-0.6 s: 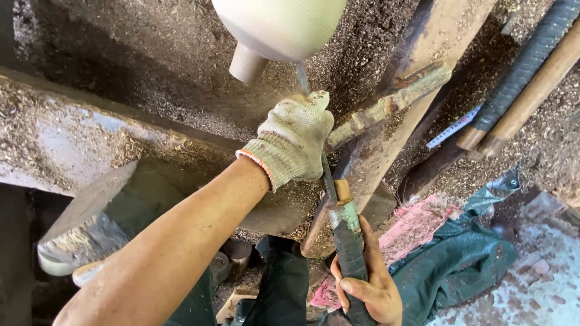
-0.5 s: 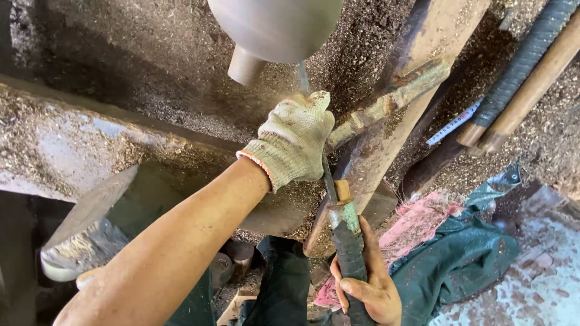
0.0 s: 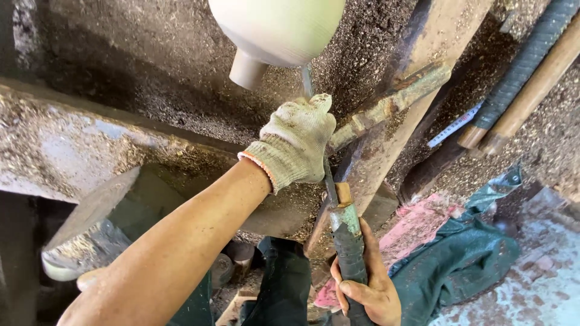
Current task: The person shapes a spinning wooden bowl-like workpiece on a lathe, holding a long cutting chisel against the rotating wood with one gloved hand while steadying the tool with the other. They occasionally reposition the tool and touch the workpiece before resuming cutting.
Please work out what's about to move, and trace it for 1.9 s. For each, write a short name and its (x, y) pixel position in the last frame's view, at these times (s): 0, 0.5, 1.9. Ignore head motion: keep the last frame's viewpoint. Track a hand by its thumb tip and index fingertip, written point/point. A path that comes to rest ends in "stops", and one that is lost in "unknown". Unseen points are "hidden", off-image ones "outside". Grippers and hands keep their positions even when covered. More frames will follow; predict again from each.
long chisel with black-wrapped handle: (343, 211) (357, 204) (489, 212)
left hand: (314, 159)/(312, 141) (315, 165)/(313, 145) (263, 75)/(263, 56)
right hand: (345, 286)/(360, 221) (370, 281)/(374, 211) (473, 281)/(515, 239)

